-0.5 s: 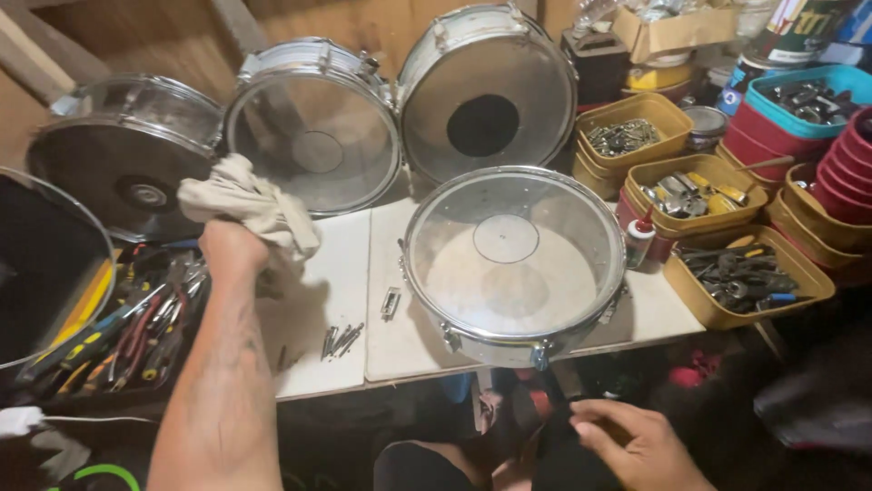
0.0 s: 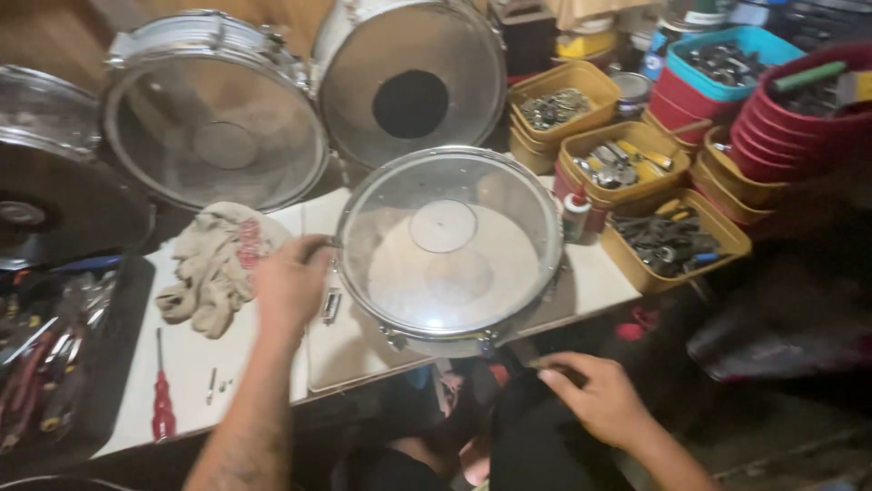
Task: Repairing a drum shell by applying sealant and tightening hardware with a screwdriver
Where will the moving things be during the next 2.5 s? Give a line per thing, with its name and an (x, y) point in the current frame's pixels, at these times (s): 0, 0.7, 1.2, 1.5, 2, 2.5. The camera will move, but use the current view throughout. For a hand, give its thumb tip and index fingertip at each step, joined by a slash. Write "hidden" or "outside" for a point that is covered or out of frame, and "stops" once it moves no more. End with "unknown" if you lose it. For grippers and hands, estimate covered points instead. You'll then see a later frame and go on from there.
small metal drum key: (488, 348) (486, 320) (488, 324) (485, 322) (501, 347) hidden
left hand: (324, 263)/(331, 243) (486, 324)/(470, 328) (477, 327)/(487, 333) (466, 310)/(464, 320) (514, 357)/(511, 352) (499, 331)/(464, 339)
right hand: (545, 376)/(539, 368) (555, 384)/(548, 375) (547, 391)/(540, 383) (553, 393)/(545, 383) stops

